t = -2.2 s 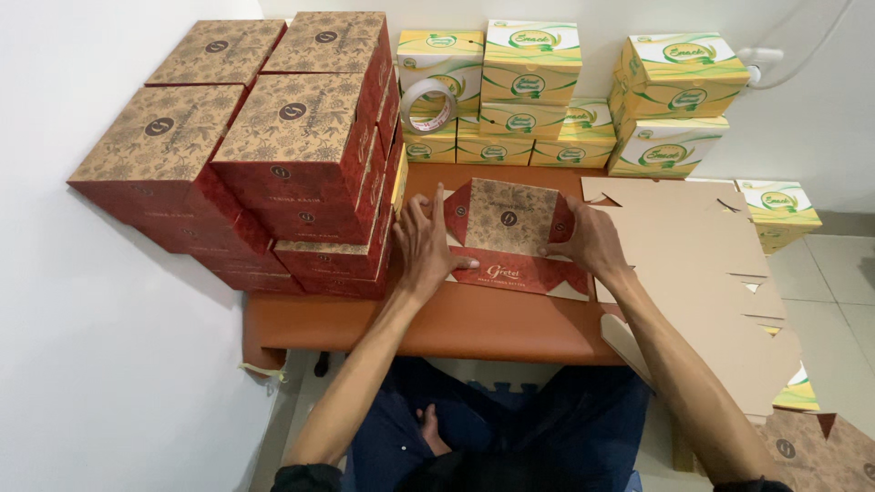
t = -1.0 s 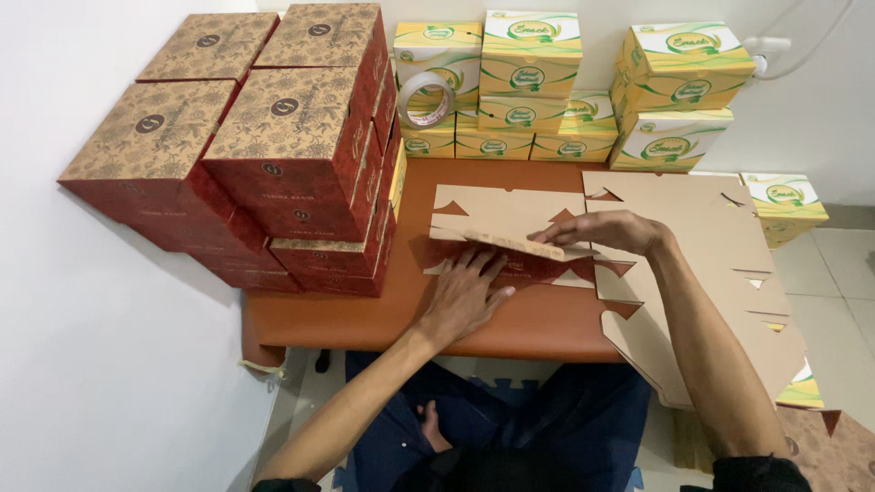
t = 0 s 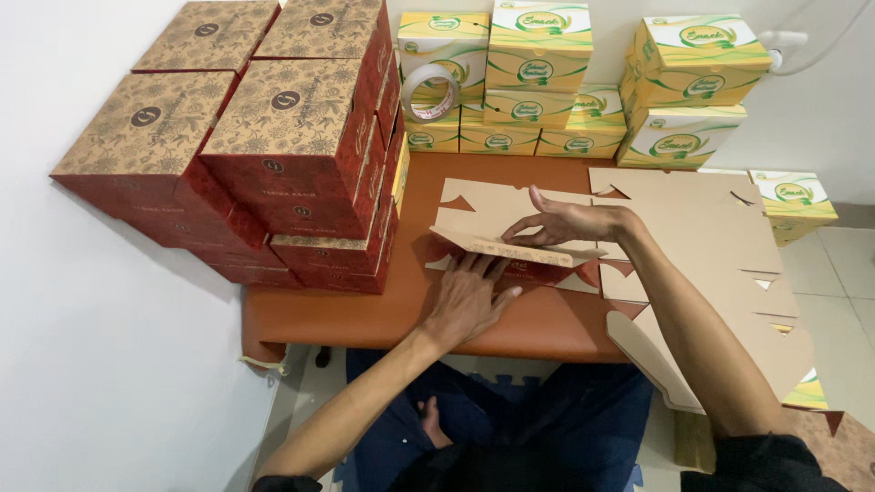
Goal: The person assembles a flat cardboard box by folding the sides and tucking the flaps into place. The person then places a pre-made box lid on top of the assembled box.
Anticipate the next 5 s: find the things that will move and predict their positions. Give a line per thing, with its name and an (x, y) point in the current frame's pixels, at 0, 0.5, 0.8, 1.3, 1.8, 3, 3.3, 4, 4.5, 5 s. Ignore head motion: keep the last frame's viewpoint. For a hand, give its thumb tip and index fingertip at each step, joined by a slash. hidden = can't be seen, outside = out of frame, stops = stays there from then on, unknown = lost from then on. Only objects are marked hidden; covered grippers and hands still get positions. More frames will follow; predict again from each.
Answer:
red and tan foldable cardboard box: (517, 238) (514, 237) (512, 244) (513, 246) (512, 245) (506, 243) (493, 245) (498, 253) (500, 247) (501, 240)
left hand: (519, 291)/(511, 255) (522, 289)/(503, 268) (521, 297)/(487, 305) (489, 258)/(489, 264) (489, 267)/(493, 242) (484, 258)/(478, 239) (500, 250)/(465, 224) (506, 242)/(503, 215) (494, 238)/(525, 225) (501, 209)/(532, 200)
right hand: (521, 178)/(495, 244) (512, 194)/(494, 236) (507, 214)/(498, 243) (495, 250)/(494, 246) (525, 272)/(522, 245) (522, 270)/(517, 251) (516, 270)/(508, 254) (508, 295)/(507, 271) (506, 315)/(509, 284) (515, 310)/(528, 276)

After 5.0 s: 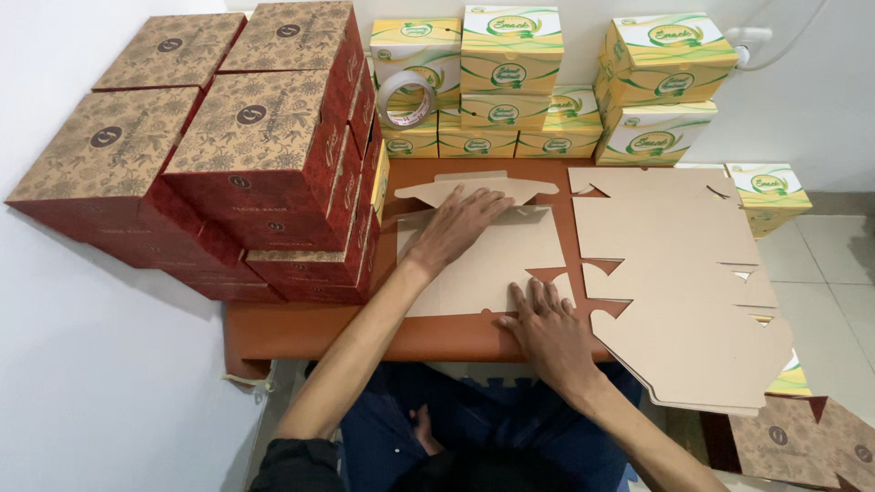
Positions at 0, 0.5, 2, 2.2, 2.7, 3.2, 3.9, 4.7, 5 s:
left hand: (481, 215)/(511, 205) (482, 262)/(485, 234) (468, 313)/(519, 284) (474, 313)/(505, 279) (444, 291)/(459, 257) (433, 316)/(424, 284) (430, 308)/(424, 288) (448, 308)/(417, 255) (484, 314)/(477, 279)
right hand: (497, 316)/(509, 281) (544, 284)/(551, 266) (528, 302)/(548, 239) (494, 303)/(523, 255) (478, 307)/(500, 274) (483, 313)/(507, 285) stops

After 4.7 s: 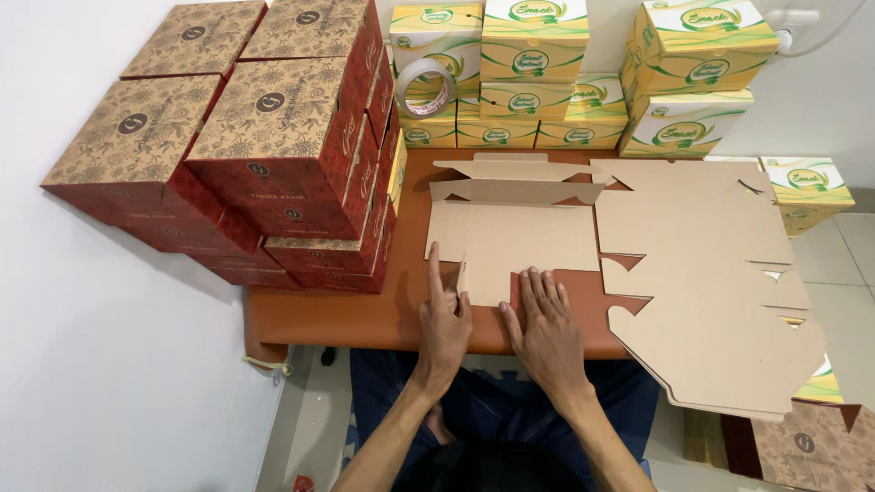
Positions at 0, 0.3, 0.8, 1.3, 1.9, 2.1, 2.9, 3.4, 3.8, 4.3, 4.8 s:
red and tan foldable cardboard box: (513, 232) (513, 232) (512, 231) (510, 230) (508, 237) (507, 234) (508, 228) (503, 226) (508, 218) stops
left hand: (464, 298)/(433, 244) (500, 305)/(494, 270) (501, 308)/(501, 280) (494, 313)/(503, 284) (466, 299)/(478, 241) (458, 302)/(462, 269) (473, 314)/(474, 282) (477, 262)/(477, 261) (476, 242)/(479, 229) (491, 267)/(497, 252) (506, 294)/(503, 260)
right hand: (500, 304)/(521, 272) (504, 303)/(520, 272) (522, 306)/(520, 272) (521, 308)/(519, 272) (540, 301)/(548, 252) (581, 295)/(583, 243) (538, 295)/(519, 275) (527, 267)/(526, 255) (523, 249)/(520, 224) (516, 267)/(506, 253) (507, 294)/(509, 257)

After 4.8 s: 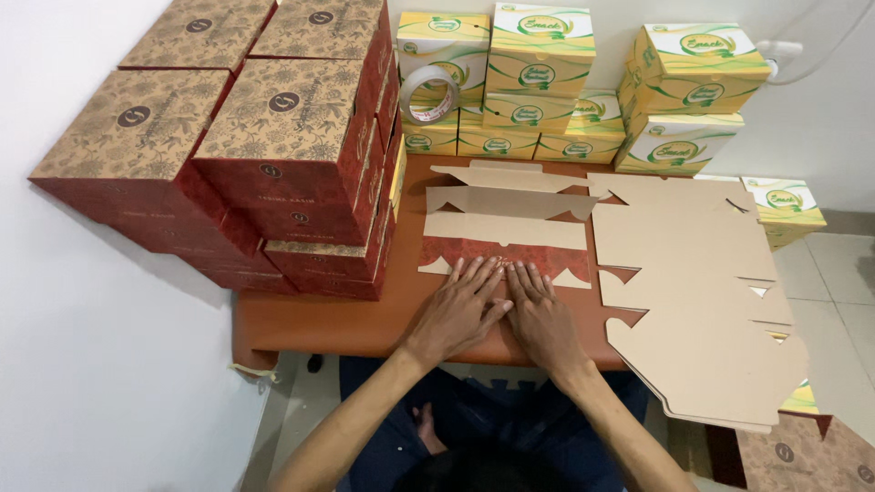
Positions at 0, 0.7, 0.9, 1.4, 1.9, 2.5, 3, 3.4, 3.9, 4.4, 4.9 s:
red and tan foldable cardboard box: (507, 228) (509, 228) (509, 232) (506, 246) (503, 254) (501, 254) (506, 250) stops
left hand: (508, 305)/(504, 271) (509, 305)/(506, 272) (511, 293)/(506, 261) (503, 294)/(485, 306) (493, 326)/(502, 291) (493, 325)/(503, 290) (513, 310)/(527, 275) (508, 318)/(517, 290) (478, 282)/(471, 296) (438, 232)/(444, 217) (441, 213)/(437, 242)
right hand: (506, 305)/(508, 268) (507, 305)/(508, 269) (503, 299)/(508, 267) (562, 279)/(563, 285) (551, 268)/(572, 240) (541, 268)/(566, 218) (560, 262)/(568, 199) (499, 242)/(530, 210) (503, 247)/(523, 237) (534, 262)/(523, 231) (533, 266)/(522, 233)

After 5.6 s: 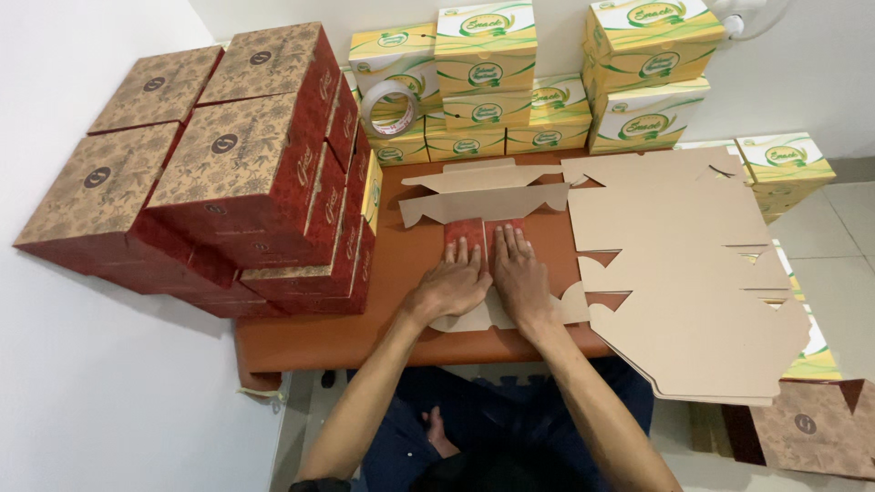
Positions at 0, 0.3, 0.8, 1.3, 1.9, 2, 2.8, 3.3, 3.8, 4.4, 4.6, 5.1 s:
red and tan foldable cardboard box: (487, 249) (486, 249) (486, 251) (480, 257) (476, 253) (479, 248) (537, 238) (526, 226) (530, 220) (536, 221) (535, 221) (521, 222)
left hand: (488, 274)/(475, 250) (485, 293)/(478, 254) (487, 294)/(478, 247) (423, 274)/(414, 248) (408, 264)/(412, 265) (411, 257)/(414, 257) (457, 213)/(482, 185) (466, 307)/(480, 300) (491, 269)/(486, 267) (506, 276)/(503, 267) (506, 274)/(503, 265) (515, 296)/(508, 275)
right hand: (505, 263)/(499, 230) (507, 262)/(499, 230) (510, 265)/(499, 234) (577, 185)/(580, 175) (568, 169)/(552, 169) (580, 172)/(564, 167) (663, 251)/(672, 230) (530, 260)/(529, 251) (522, 259)/(514, 266) (515, 265)/(511, 263) (521, 259)/(514, 265) (518, 268)/(514, 274)

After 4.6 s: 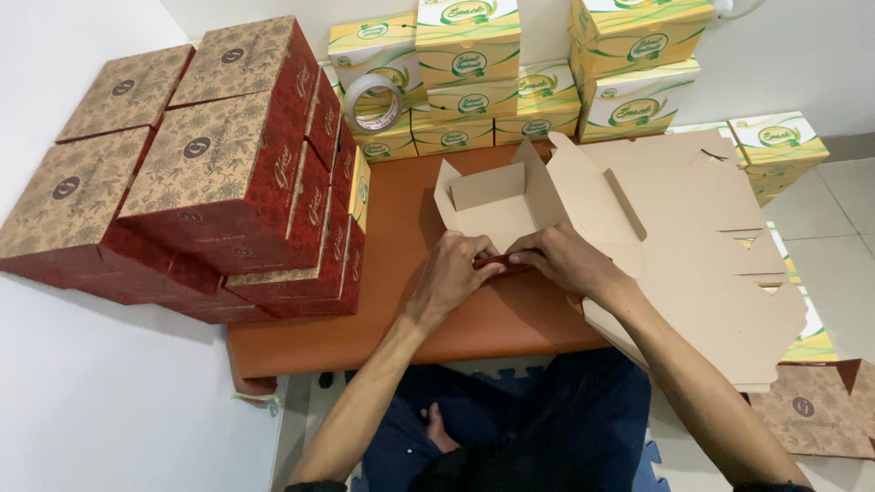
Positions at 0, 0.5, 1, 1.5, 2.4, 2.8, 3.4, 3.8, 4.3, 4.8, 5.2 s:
red and tan foldable cardboard box: (526, 213) (512, 215) (497, 231) (479, 232) (473, 218) (474, 213) stops
left hand: (498, 269)/(495, 260) (508, 291)/(501, 270) (437, 277)/(443, 277) (498, 304)/(497, 287) (484, 255)/(488, 246) (488, 259)/(493, 254) (487, 256)/(490, 252) (486, 253)/(491, 250) (432, 260)/(461, 252) (476, 249)/(476, 235) (480, 246)/(478, 233)
right hand: (513, 253)/(507, 259) (511, 262)/(507, 269) (542, 272)/(533, 272) (513, 307)/(512, 283) (528, 282)/(528, 263) (539, 241)/(551, 234) (518, 243)/(519, 229) (515, 249)/(519, 239) stops

